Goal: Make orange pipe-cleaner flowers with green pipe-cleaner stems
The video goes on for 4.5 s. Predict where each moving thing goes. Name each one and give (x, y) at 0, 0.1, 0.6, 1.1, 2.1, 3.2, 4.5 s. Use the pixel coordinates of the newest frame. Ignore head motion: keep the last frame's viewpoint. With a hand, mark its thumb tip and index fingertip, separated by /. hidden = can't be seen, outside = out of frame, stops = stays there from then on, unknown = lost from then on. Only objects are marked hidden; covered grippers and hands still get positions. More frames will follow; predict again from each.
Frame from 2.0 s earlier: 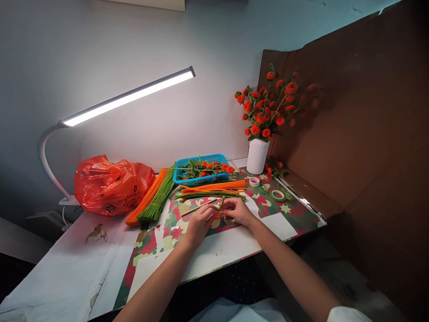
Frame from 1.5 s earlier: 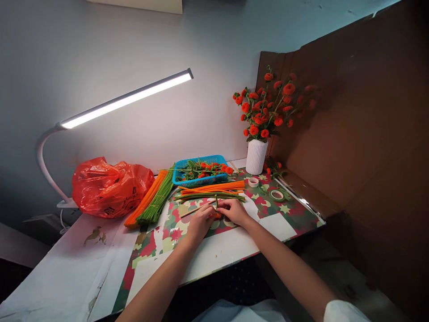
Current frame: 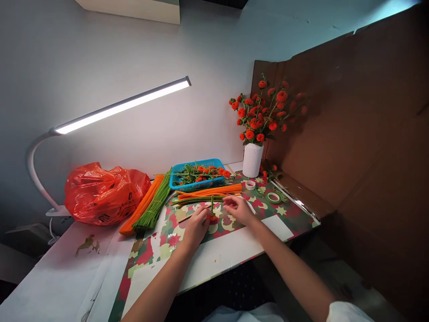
green floral tape roll: (273, 198) (273, 198) (264, 188) (272, 199) (257, 210) stops
left hand: (207, 220)/(213, 219) (208, 221)/(213, 217) (209, 218)/(207, 219) (208, 217)/(208, 219) (206, 218)/(202, 221) (206, 217)/(205, 216) (209, 217)/(205, 219)
right hand: (227, 205)/(226, 201) (246, 196)/(244, 192) (263, 192)/(257, 187) (244, 201)/(245, 203) (213, 217)/(213, 221) (212, 213)/(212, 217) (210, 220)/(210, 223)

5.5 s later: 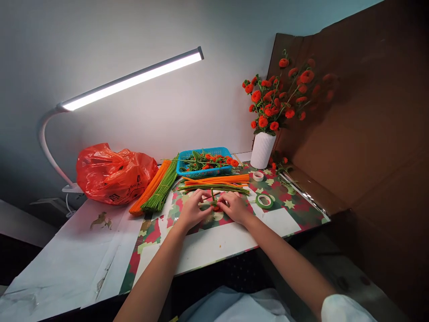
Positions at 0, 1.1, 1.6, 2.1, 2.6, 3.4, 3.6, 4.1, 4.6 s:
orange pipe-cleaner flower with green stem: (214, 204) (217, 205) (216, 205) (217, 205) (217, 205) (218, 197) stops
left hand: (212, 206)/(212, 201) (215, 203)/(214, 207) (214, 202)/(214, 206) (214, 204)/(214, 207) (214, 202)/(213, 205) (221, 203)/(220, 199) (222, 202)/(220, 195) (215, 194)/(217, 196) (219, 198)/(220, 199)
right hand: (218, 203)/(219, 206) (220, 201)/(217, 203) (219, 203)/(217, 203) (219, 204)/(218, 206) (219, 203)/(218, 205) (220, 197)/(218, 199) (221, 194)/(221, 197) (220, 194)/(223, 199) (222, 192)/(224, 197)

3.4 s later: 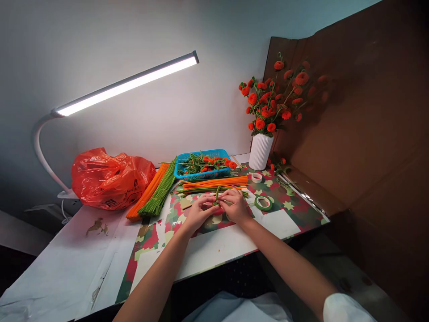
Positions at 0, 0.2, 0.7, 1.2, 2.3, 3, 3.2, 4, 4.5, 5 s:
left hand: (219, 206)/(218, 202) (220, 205)/(218, 198) (213, 197)/(215, 199) (217, 201)/(218, 202) (213, 196)/(216, 208) (219, 203)/(215, 195) stops
right hand: (219, 200)/(216, 202) (220, 197)/(219, 200) (218, 197)/(221, 202) (221, 195)/(223, 199) (219, 201)/(222, 188) (220, 199)/(220, 194) (220, 203)/(219, 199) (221, 203)/(216, 200) (220, 203)/(219, 196) (218, 205)/(218, 204)

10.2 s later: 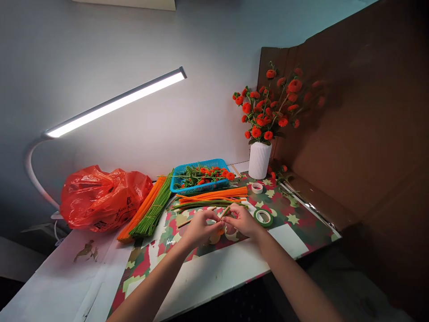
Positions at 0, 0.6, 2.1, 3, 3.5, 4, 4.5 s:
orange pipe-cleaner flower with green stem: (219, 225) (219, 229) (217, 233) (218, 237) (219, 224) (218, 237) (218, 230)
left hand: (224, 223)/(222, 226) (223, 223)/(223, 228) (221, 224)/(221, 232) (223, 228)/(225, 236) (222, 220)/(222, 225) (223, 226)/(223, 232) (224, 220)/(224, 225)

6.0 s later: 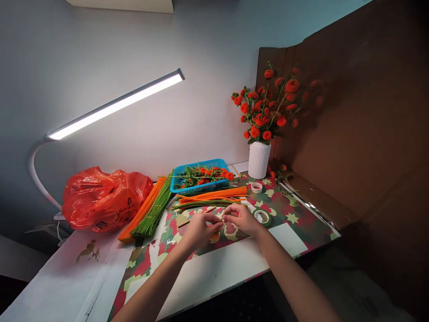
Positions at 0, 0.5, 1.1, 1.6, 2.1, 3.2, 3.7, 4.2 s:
left hand: (225, 223)/(223, 229) (223, 230)/(222, 242) (228, 221)/(225, 228) (228, 222)/(227, 229) (226, 219)/(228, 230) (228, 216)/(225, 226) stops
right hand: (222, 216)/(223, 218) (221, 226)/(217, 212) (223, 215)/(225, 209) (223, 216)/(227, 210) (223, 215)/(226, 208) (225, 212)/(227, 207) stops

